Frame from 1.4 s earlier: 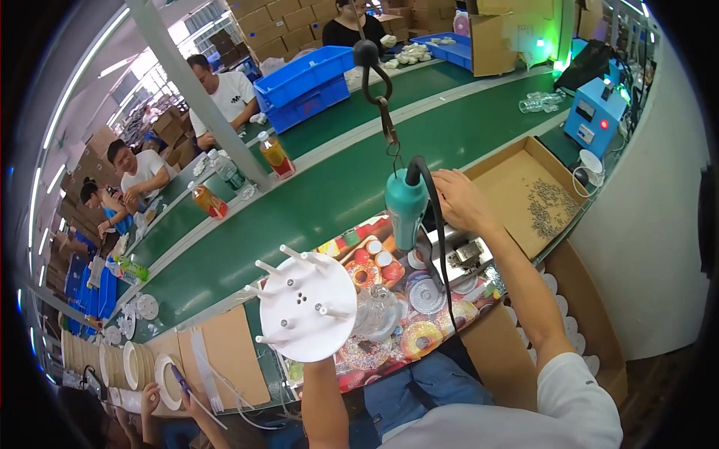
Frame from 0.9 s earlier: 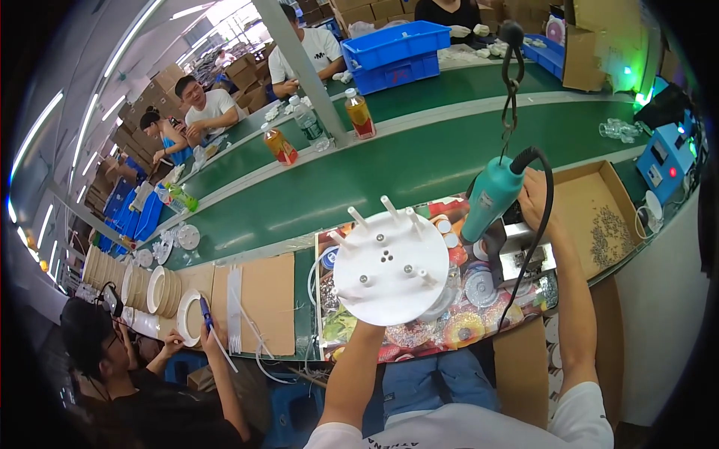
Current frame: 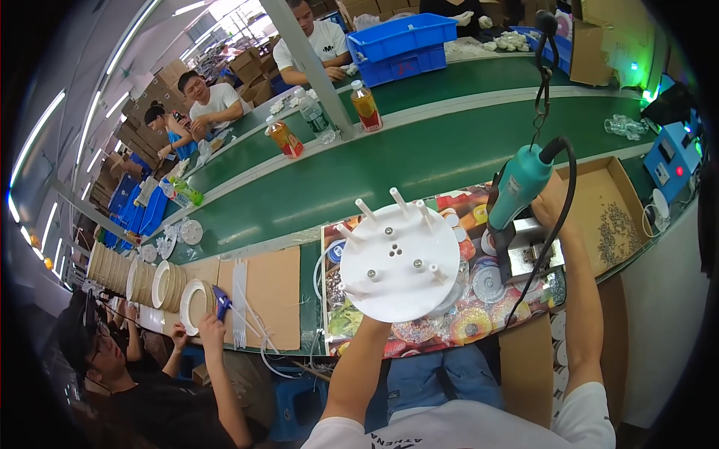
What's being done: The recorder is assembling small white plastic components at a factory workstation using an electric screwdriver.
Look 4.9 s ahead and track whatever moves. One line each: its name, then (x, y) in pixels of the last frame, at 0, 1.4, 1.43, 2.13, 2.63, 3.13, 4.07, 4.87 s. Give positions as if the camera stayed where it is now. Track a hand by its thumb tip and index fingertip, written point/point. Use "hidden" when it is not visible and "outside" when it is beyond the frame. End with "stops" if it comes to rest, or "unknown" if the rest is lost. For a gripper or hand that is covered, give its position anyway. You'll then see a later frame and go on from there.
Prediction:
white pronged disc assembled on clear plastic column: (402, 265) (406, 258) (404, 256) (434, 260) (435, 264) (430, 247) (441, 265) (412, 271)
left hand: (362, 244)/(397, 212) (359, 244)/(401, 208) (363, 244)/(397, 210) (422, 249)/(418, 227) (421, 254)/(415, 230) (413, 240)/(409, 225) (408, 250)/(404, 232) (372, 263)/(383, 233)
right hand: (528, 177)/(525, 171) (528, 179)/(526, 173) (528, 178)/(526, 170) (632, 258)/(651, 223) (630, 251)/(647, 217) unknown

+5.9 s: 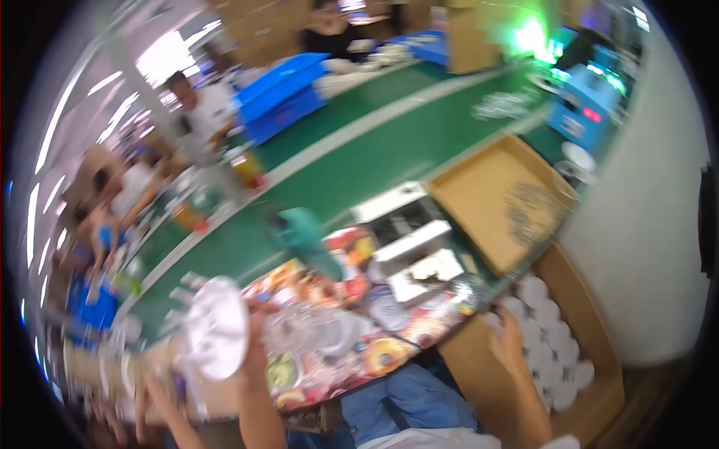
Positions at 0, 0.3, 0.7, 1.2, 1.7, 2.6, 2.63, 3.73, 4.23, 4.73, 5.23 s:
white pronged disc assembled on clear plastic column: (253, 329) (205, 341) (90, 318) (173, 252) (244, 286) stops
nested white pronged discs: hidden hidden hidden hidden (486, 328) (486, 328) (486, 328) (486, 328) (487, 328) (515, 305) (558, 319)
left hand: (241, 323)/(226, 301) (216, 331)/(206, 302) (182, 278)/(148, 266) (205, 254)/(201, 246) (206, 250)/(208, 238) (218, 369)/(196, 355) (220, 373)/(199, 359) (236, 397)/(221, 380) (246, 399)/(235, 388) (265, 400)/(253, 387) (284, 382)/(271, 371)
right hand: (488, 326)/(499, 309) (485, 337)/(494, 322) (485, 334)/(494, 322) (481, 338)/(488, 332) (479, 336)/(484, 334) (476, 299)/(476, 308) (476, 299)/(476, 308) (474, 311)/(473, 308) (476, 310)/(481, 309) (527, 313)/(524, 315) (564, 333)/(558, 332)

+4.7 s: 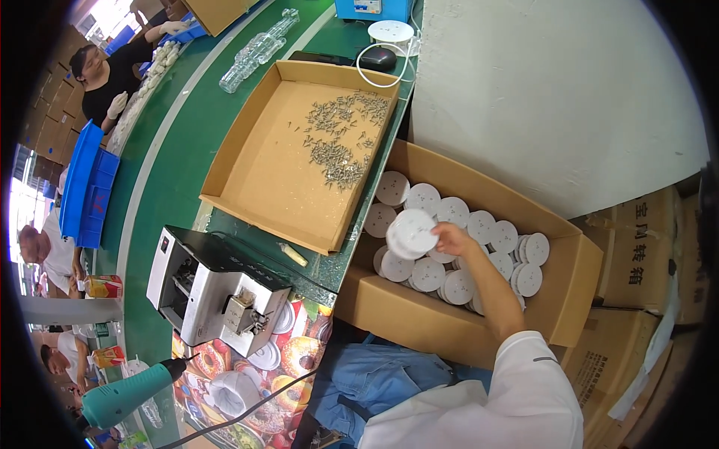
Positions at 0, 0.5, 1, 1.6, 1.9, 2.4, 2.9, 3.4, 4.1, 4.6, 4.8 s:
nested white pronged discs: (411, 233) (474, 224) (475, 219) (460, 223) (457, 216) stops
nested white pronged discs: (394, 264) (394, 264) (394, 264) (394, 264) (394, 264) (394, 264) (394, 264) (398, 262) (427, 242) (509, 231) (500, 228)
left hand: outside (246, 448)/(234, 444) outside outside outside outside outside outside outside outside/(231, 447) outside
right hand: (433, 230)/(432, 233) (490, 229)/(482, 231) (482, 228)/(482, 232) (471, 228)/(478, 221) (460, 229)/(463, 219) (454, 228)/(455, 215) (400, 259)/(391, 247) (375, 240)/(361, 234) (445, 239)/(426, 221) (499, 238)/(512, 226) (491, 236)/(502, 221)

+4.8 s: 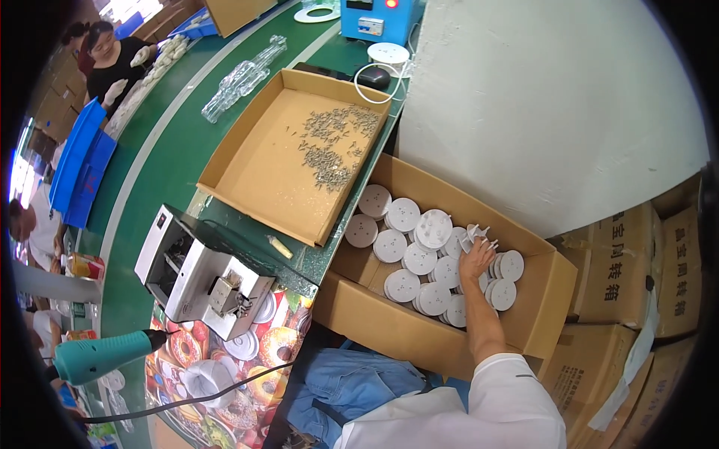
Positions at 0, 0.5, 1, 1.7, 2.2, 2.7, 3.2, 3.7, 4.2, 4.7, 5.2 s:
nested white pronged discs: (401, 285) (401, 285) (401, 285) (403, 283) (394, 272) (458, 228) (443, 221) stops
left hand: outside/(208, 448) outside outside/(218, 448) outside outside outside/(214, 445) outside outside/(219, 448) outside/(220, 448) outside outside
right hand: (468, 251)/(478, 237) (450, 255)/(464, 239) (428, 277)/(427, 260) (388, 290)/(384, 286) (409, 282)/(397, 268) (462, 241)/(464, 230) (442, 233)/(443, 222) (430, 244)/(444, 225) (356, 260)/(360, 257) (367, 232)/(353, 236) (366, 231)/(361, 236)

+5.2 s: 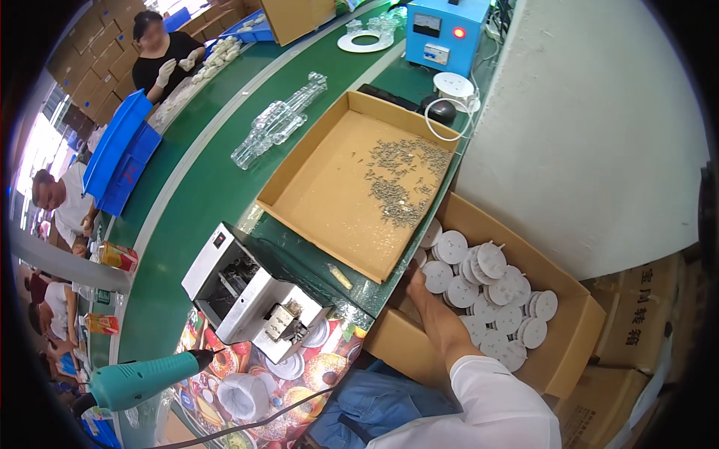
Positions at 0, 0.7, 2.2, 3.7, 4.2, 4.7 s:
nested white pronged discs: (418, 259) (441, 229) (430, 228) stops
nested white pronged discs: (436, 276) (436, 276) (435, 276) (444, 306) (532, 280) (521, 281)
left hand: outside outside outside (256, 444)/(244, 431) (260, 440)/(246, 425) (266, 447)/(258, 437)
right hand: (413, 257)/(408, 261) (434, 246)/(435, 231) (429, 284)/(420, 279) (452, 317)/(451, 300) (521, 298)/(532, 286) (499, 298)/(516, 285)

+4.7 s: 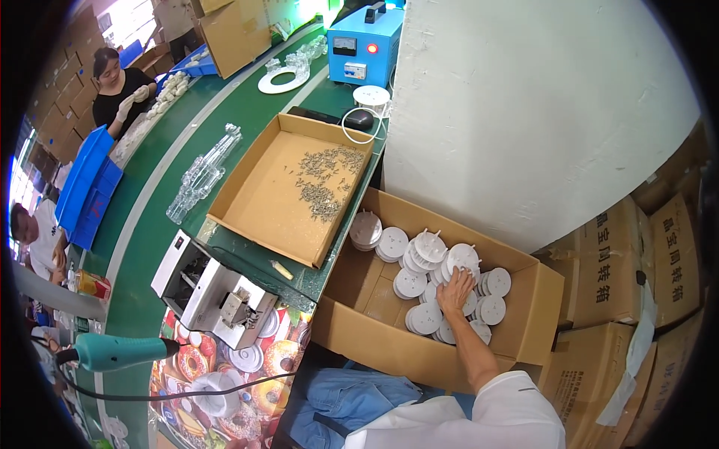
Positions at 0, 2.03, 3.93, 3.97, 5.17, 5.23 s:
clear plastic column: (203, 174) (182, 205) outside outside hidden hidden
nested white pronged discs: (462, 263) hidden hidden hidden (478, 278) (478, 278)
left hand: outside/(237, 442) outside outside outside outside outside
right hand: (444, 283)/(458, 267) (212, 165)/(199, 153) outside/(279, 438) outside/(274, 434) outside outside

